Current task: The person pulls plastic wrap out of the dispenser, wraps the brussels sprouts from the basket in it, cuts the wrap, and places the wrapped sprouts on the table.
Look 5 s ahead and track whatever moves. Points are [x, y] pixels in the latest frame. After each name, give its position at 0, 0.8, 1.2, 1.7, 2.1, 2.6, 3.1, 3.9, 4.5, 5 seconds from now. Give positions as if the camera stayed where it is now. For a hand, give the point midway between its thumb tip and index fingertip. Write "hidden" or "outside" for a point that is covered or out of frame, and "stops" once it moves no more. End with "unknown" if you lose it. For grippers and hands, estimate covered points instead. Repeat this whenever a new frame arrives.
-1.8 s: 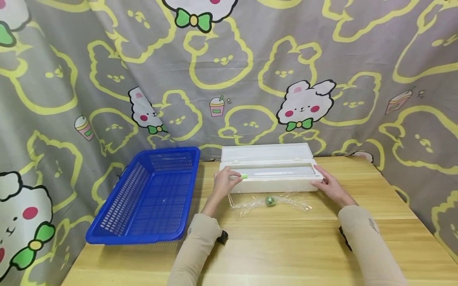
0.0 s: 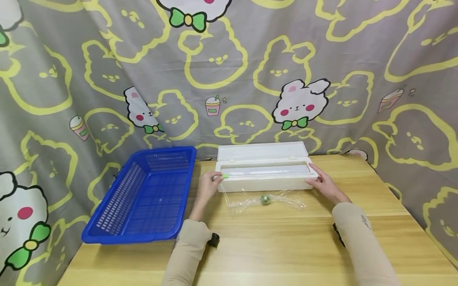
left hand: [223, 177] [220, 177] [219, 177] [216, 177] [216, 176] [226, 178] [225, 180] [226, 200] [228, 201] [232, 208]
right hand: [311, 172] [311, 171] [311, 173] [311, 171] [310, 172] [305, 176] [305, 178] [304, 188] [302, 194] [296, 204]

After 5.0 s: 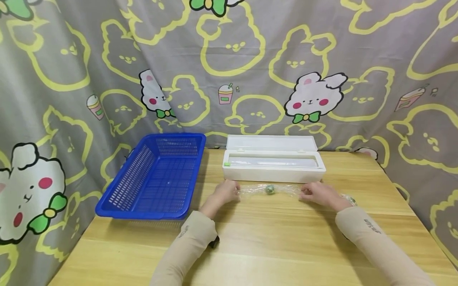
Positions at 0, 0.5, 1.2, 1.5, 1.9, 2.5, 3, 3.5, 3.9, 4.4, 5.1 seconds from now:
green brussels sprout: [270, 190] [271, 193] [272, 192] [271, 191] [271, 191] [274, 201] [276, 216] stops
sheet of clear plastic wrap: [270, 191] [271, 193] [272, 192] [271, 191] [271, 191] [278, 207] [278, 224] [276, 229] [274, 227] [274, 226] [274, 220]
left hand: [239, 197] [239, 196] [255, 189] [267, 191] [267, 194] [271, 199] [275, 213] [275, 213] [273, 218] stops
right hand: [303, 197] [308, 198] [295, 187] [281, 188] [275, 190] [280, 206] [281, 224] [278, 229] [279, 229] [280, 241] [273, 243]

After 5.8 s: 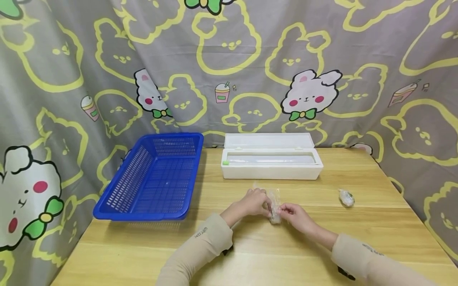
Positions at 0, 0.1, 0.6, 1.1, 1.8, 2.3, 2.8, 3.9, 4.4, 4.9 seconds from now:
sheet of clear plastic wrap: [275, 210] [275, 210] [274, 207] [274, 207] [274, 208] [275, 208] [277, 207] [277, 218] [278, 220] [276, 225]

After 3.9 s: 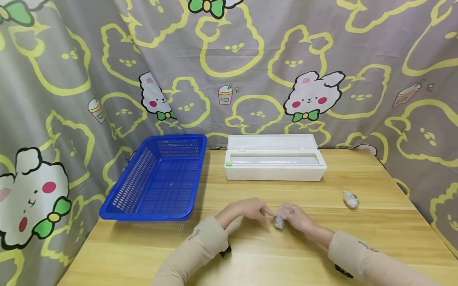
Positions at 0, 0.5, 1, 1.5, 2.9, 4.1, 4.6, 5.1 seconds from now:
green brussels sprout: [279, 222] [279, 222] [278, 223] [278, 222] [279, 222] [281, 221] [283, 210] [284, 205]
sheet of clear plastic wrap: [281, 218] [282, 221] [279, 225] [278, 231] [279, 230] [281, 224] [283, 211] [284, 205]
left hand: [273, 220] [280, 213] [278, 218] [280, 222] [280, 230] [281, 228] [284, 214] [282, 206]
right hand: [280, 215] [280, 219] [281, 217] [280, 221] [281, 223] [282, 225] [284, 212] [285, 208]

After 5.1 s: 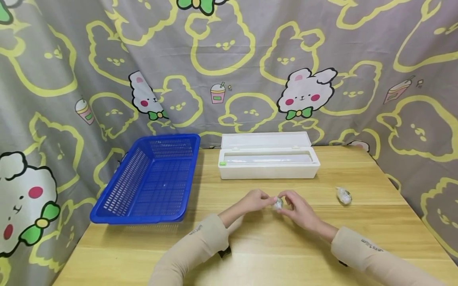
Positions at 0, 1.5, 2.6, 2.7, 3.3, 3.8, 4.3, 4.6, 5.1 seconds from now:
green brussels sprout: [278, 203] [275, 213] [277, 222] stops
sheet of clear plastic wrap: [278, 203] [275, 213] [277, 222] stops
left hand: [276, 205] [276, 217] [278, 222] [278, 222] [277, 226] [277, 225] [275, 227] [276, 227] [267, 219]
right hand: [279, 207] [276, 218] [277, 219] [277, 220] [278, 225] [279, 227] [278, 226] stops

